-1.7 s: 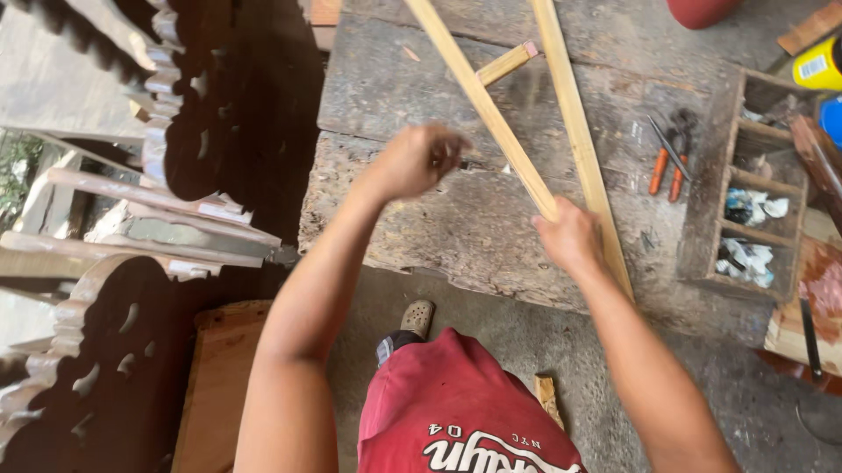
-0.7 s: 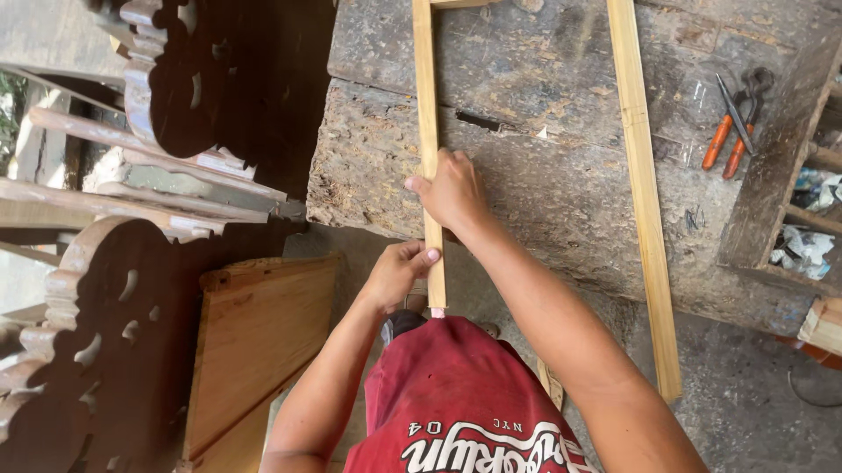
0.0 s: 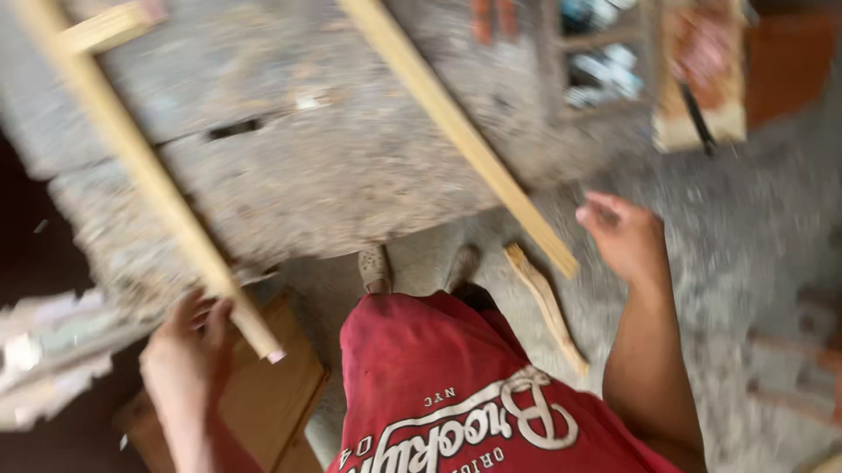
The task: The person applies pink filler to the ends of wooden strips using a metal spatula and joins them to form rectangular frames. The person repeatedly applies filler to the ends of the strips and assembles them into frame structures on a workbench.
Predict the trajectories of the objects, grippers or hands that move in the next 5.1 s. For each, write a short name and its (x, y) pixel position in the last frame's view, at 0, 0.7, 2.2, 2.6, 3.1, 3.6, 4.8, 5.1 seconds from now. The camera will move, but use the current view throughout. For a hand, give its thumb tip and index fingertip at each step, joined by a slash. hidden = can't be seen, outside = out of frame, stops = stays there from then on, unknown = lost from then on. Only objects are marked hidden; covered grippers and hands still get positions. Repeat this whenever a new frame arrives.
long plain wooden strip: (434, 102) (434, 102) (394, 153) (352, 218) (483, 239) (492, 233) (487, 227) (477, 234)
metal spatula: (695, 116) (711, 121) (698, 125) (636, 219) (604, 366) (629, 383) (632, 380) (634, 390)
left hand: (234, 295)/(211, 286) (510, 260)/(490, 244) (479, 260)/(475, 248) (427, 338)/(428, 326) (516, 301)/(522, 281) (537, 293)/(541, 275) (534, 294)/(538, 280) (531, 303)/(532, 288)
right hand: (589, 214)/(600, 196) (690, 153)/(696, 139) (694, 138)/(696, 129) (630, 228)/(639, 223) (599, 355)/(597, 342) (604, 364)/(608, 353) (634, 364)/(623, 355) (634, 368)/(626, 364)

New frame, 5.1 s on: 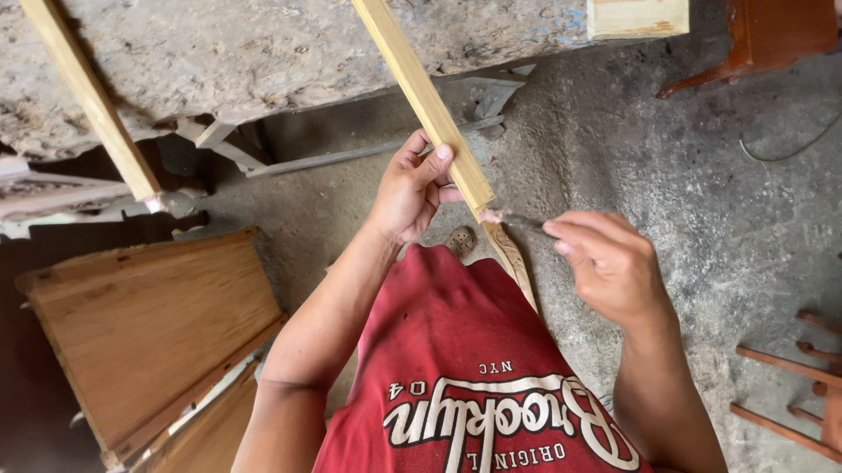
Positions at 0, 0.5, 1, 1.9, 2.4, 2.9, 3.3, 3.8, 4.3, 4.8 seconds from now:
long plain wooden strip: (405, 72) (370, 53) (358, 39) (339, 26) (325, 25) (300, 34) (361, 72) (395, 62) (395, 51) (399, 68)
metal spatula: (533, 226) (500, 193) (495, 182) (511, 147) (464, 168) (466, 179) (531, 207) (533, 248) stops
left hand: (447, 146)/(455, 137) (399, 125)/(420, 116) (388, 117)/(410, 105) (362, 108)/(394, 81) (345, 114)/(378, 75) (328, 130)/(356, 77) (399, 153)/(410, 110) (448, 153)/(452, 114) (454, 155)/(459, 118) (453, 156)/(456, 120)
right hand: (557, 241)/(546, 230) (531, 192)/(513, 197) (522, 181)/(503, 187) (536, 148)/(525, 155) (490, 166)/(481, 166) (507, 173)/(488, 168) (550, 215)/(539, 197) (548, 271)/(550, 244) (558, 271)/(559, 249) (557, 272)/(551, 248)

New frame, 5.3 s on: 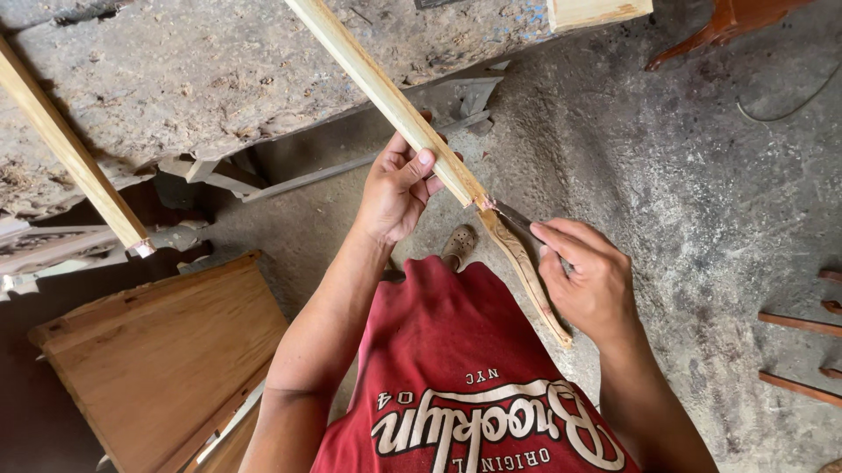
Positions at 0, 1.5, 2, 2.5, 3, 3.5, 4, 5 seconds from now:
long plain wooden strip: (366, 74) (111, 76) (425, 69) (409, 98) (334, 42) (282, 1) (345, 60) (359, 77)
metal spatula: (526, 229) (528, 175) hidden hidden hidden (523, 182) (499, 223) (500, 213)
left hand: (428, 152)/(428, 116) (205, 264)/(190, 266) (225, 237)/(186, 201) (206, 49)/(202, 8) outside (419, 169)/(443, 134) (442, 155)/(455, 155) (438, 157)/(448, 162)
right hand: (548, 247)/(540, 226) (533, 192)/(522, 174) (635, 76)/(639, 46) (534, 159)/(535, 151) unknown

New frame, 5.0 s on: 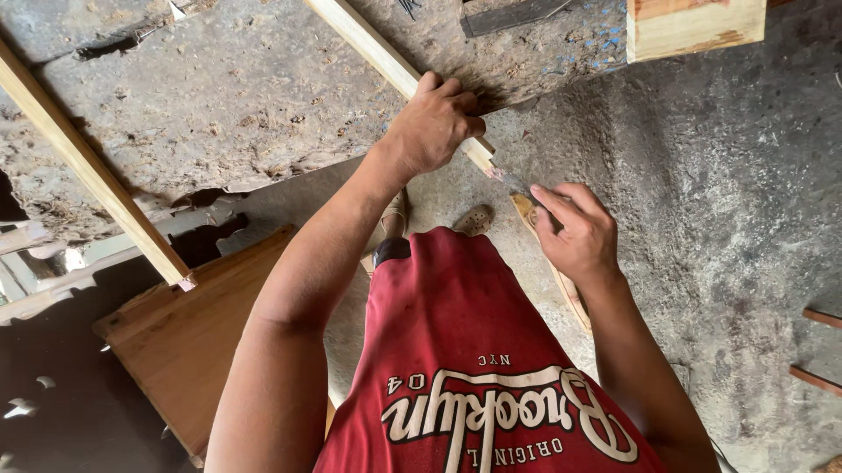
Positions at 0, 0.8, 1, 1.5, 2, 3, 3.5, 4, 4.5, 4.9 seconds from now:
long plain wooden strip: (371, 47) (356, 31) (293, 11) (350, 39) (349, 34) outside (286, 35) (201, 34) (184, 38) (160, 49)
metal spatula: (526, 194) (545, 212) (572, 187) (514, 195) (514, 191) outside (519, 209) (451, 200) (434, 204) (425, 198)
left hand: (459, 132)/(470, 138) (452, 143)/(471, 135) (438, 157)/(458, 143) (448, 143)/(466, 139) (449, 143)/(468, 138) (421, 145)/(435, 130) (408, 166)/(424, 145) (356, 183)/(368, 161) (352, 186)/(363, 164) (334, 192)/(342, 168)
right hand: (543, 210)/(539, 189) (554, 223)/(552, 202) (582, 203)/(581, 188) (531, 207)/(527, 190) (528, 210)/(523, 193) outside (538, 209)/(530, 192) (475, 188)/(474, 191) (463, 192)/(455, 191) (457, 190)/(451, 189)

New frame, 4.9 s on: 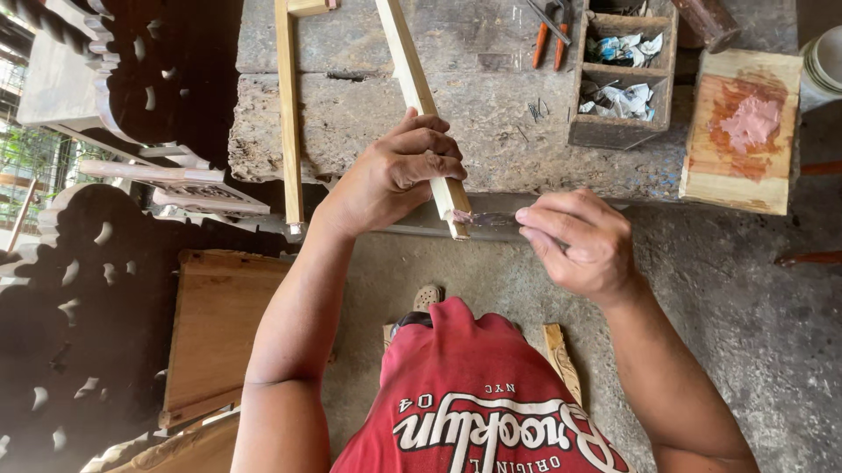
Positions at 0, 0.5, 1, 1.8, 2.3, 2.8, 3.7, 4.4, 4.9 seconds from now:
long plain wooden strip: (409, 72) (403, 72) (439, 76) (469, 133) (460, 130) (467, 128) (516, 103) (471, 103) (421, 120)
metal spatula: (503, 221) (568, 221) (771, 191) (561, 272) (556, 261) (561, 254) (627, 304) (724, 216) (674, 166)
left hand: (445, 192)/(463, 175) (447, 204)/(462, 191) (467, 236)/(481, 235) (497, 227)/(513, 216) (496, 222)/(511, 213) (497, 221)/(513, 211) (555, 221)/(577, 214) (513, 256)/(526, 230) (482, 220)/(480, 218)
right hand: (525, 227)/(525, 218) (578, 231)/(578, 208) (789, 204)/(788, 189) (576, 280)/(570, 268) (579, 269)/(572, 258) (585, 259)/(574, 250) (652, 321)/(648, 302) (732, 216)/(737, 215) (648, 198)/(655, 187)

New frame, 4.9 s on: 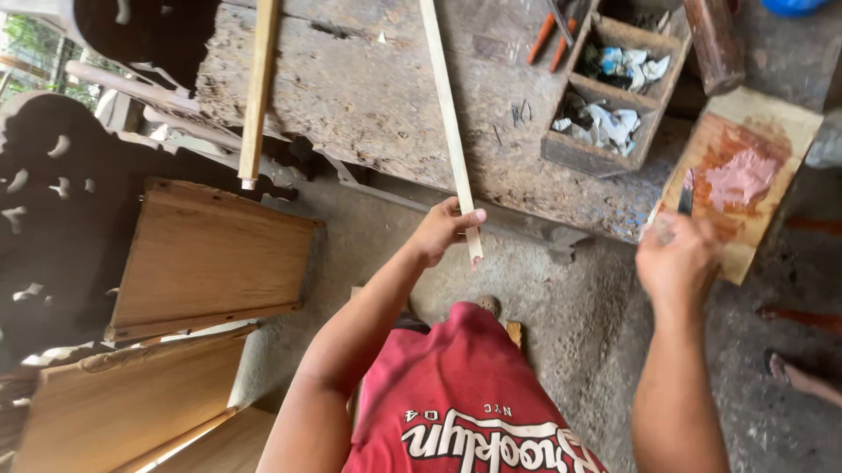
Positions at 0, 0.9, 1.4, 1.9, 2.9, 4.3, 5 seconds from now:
wooden strip with short crosspiece: (261, 76) (261, 76) (261, 76) (261, 76) outside (265, 0) (276, 3)
long plain wooden strip: (443, 92) (428, 119) (466, 195) (461, 50) (385, 2) (359, 4) (371, 4)
metal spatula: (685, 204) hidden hidden (743, 167) stops
left hand: (481, 213)/(479, 209) (315, 332)/(321, 319) (153, 292)/(124, 267) (207, 168)/(181, 132) (267, 88)/(253, 65) (266, 91)/(254, 66) (273, 99)/(265, 70)
right hand: (653, 230)/(663, 221) (556, 127)/(510, 98) (581, 194)/(572, 170) (507, 153)/(520, 136) (373, 11)/outside outside outside

